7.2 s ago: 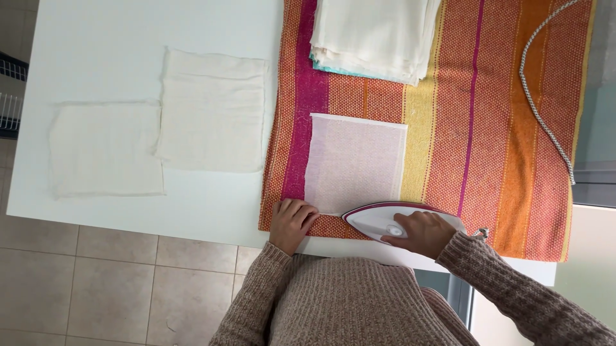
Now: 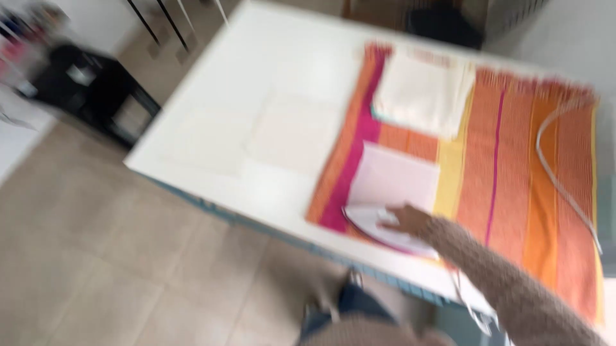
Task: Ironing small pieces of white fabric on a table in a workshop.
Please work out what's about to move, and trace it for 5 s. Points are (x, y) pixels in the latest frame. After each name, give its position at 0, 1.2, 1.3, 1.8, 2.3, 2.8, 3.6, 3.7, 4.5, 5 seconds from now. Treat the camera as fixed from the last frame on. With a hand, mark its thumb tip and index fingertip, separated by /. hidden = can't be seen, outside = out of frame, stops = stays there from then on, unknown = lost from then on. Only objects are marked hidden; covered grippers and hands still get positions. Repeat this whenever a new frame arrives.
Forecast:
white and magenta iron: (390, 229) (430, 250) (428, 247) (435, 252) (437, 256) (458, 271) (437, 184) (435, 174) (415, 155) (383, 150)
left hand: (280, 343)/(287, 345) (362, 247)/(358, 224) (362, 247)/(358, 225) (365, 248)/(362, 226) (367, 251)/(364, 229) (364, 244)/(362, 228) (401, 172)/(401, 154) (401, 171)/(401, 153) (368, 160)/(362, 142) (346, 149)/(338, 130)
right hand: (380, 223)/(388, 211) (416, 259)/(429, 256) (418, 256)/(431, 255) (419, 258)/(433, 258) (420, 263)/(434, 260) (442, 285)/(459, 284) (425, 185)/(440, 194) (424, 176)/(438, 189) (398, 159)/(412, 168) (369, 152)/(383, 159)

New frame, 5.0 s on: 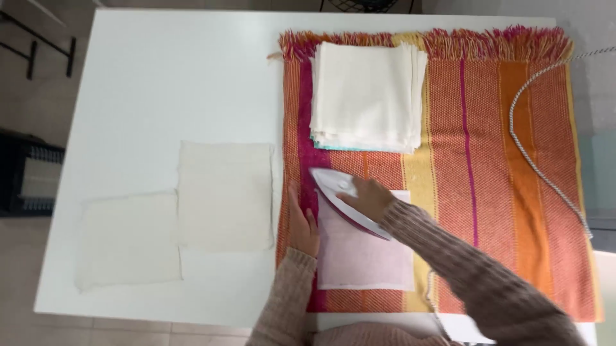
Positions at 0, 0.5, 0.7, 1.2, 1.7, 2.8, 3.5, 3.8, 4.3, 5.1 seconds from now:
white and magenta iron: (351, 202) (380, 207) (401, 206) (420, 211) (474, 230) (502, 224) stops
white fabric square with folded hems: (364, 244) (364, 244) (364, 244) (364, 244) (363, 244) (366, 158) (370, 84) stops
wrinkled white fabric square: (226, 197) (226, 197) (226, 197) (226, 197) (226, 197) (226, 197) (226, 197) (226, 197) (230, 181) (227, 173)
left hand: (306, 207)/(289, 185) (326, 209)/(316, 184) (331, 209)/(318, 185) (335, 209)/(325, 185) (387, 198)/(391, 177) (317, 115)/(317, 109) (322, 47)/(319, 43) (311, 132)/(306, 120) (249, 225)/(249, 218) (228, 203)/(231, 200)
right hand: (335, 192)/(353, 188) (363, 196)/(380, 193) (387, 192)/(406, 189) (414, 200)/(435, 197) (497, 228)/(524, 221) (441, 147)/(442, 138) (415, 50)/(423, 50) (425, 122)/(427, 112) (379, 220)/(387, 209) (356, 230)/(357, 217)

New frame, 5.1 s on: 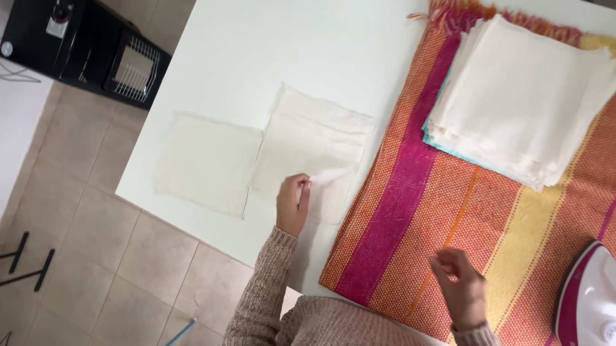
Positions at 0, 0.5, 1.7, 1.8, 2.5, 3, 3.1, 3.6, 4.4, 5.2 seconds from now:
white and magenta iron: (591, 306) (591, 306) (591, 306) (591, 306) (525, 289) (440, 212) (432, 231) (412, 277) (441, 218) (406, 287)
wrinkled white fabric square: (314, 146) (417, 257) (453, 263) (447, 259) stops
left hand: (311, 185)/(314, 182) (398, 249)/(406, 233) (382, 289)/(380, 272) (388, 291)/(380, 270) (383, 289)/(375, 269) (354, 272)/(358, 260) (347, 271)/(350, 257) (337, 269)/(339, 257) (341, 271)/(343, 260) (332, 243)/(338, 227)
right hand: (431, 263)/(440, 251) (481, 274)/(495, 260) (483, 334)/(482, 322) (478, 340)/(477, 333) (530, 320)/(536, 318) (424, 236)/(449, 229) (416, 255)/(439, 245) (400, 302)/(417, 289) (430, 231)/(452, 226) (402, 308)/(422, 297)

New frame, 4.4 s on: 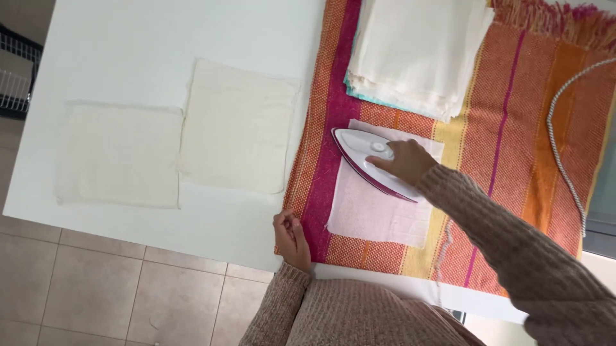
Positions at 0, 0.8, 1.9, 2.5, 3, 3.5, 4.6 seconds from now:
white and magenta iron: (378, 163) (365, 232) (400, 232) (414, 191) (408, 236) (431, 165) (387, 144)
left hand: (292, 219)/(292, 209) (276, 189)/(279, 173) (326, 195)/(323, 171) (325, 198)/(322, 173) (353, 202)/(352, 176) (349, 203)/(346, 177) (349, 199)/(338, 172)
right hand: (366, 164)/(385, 157) (355, 239)/(372, 228) (396, 251)/(407, 232) (405, 202)/(420, 190) (401, 253)/(412, 237) (418, 164)/(436, 164) (373, 138)/(393, 136)

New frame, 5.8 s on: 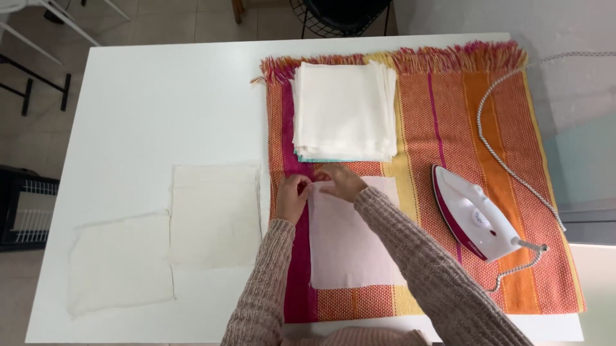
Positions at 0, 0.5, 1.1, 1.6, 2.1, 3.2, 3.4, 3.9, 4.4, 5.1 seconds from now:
white and magenta iron: (474, 215) (474, 215) (474, 215) (474, 215) (474, 215) (436, 194) (426, 189) (395, 182) (365, 180) (345, 181)
left hand: (312, 186)/(309, 183) (310, 185)/(310, 182) (307, 188)/(311, 186) (300, 208)/(312, 189) (391, 215)/(391, 190) (382, 207)/(383, 180) (353, 191)/(352, 166) (311, 180)/(314, 177) (305, 180)/(310, 177) (293, 206)/(290, 184)
right hand: (320, 191)/(318, 176) (387, 182)/(388, 177) (399, 185)/(394, 184) (404, 196)/(396, 186) (400, 198)/(394, 188) (429, 193)/(439, 177) (420, 189)/(431, 174) (390, 185)/(398, 169) (358, 182)/(368, 165) (330, 180)/(340, 164)

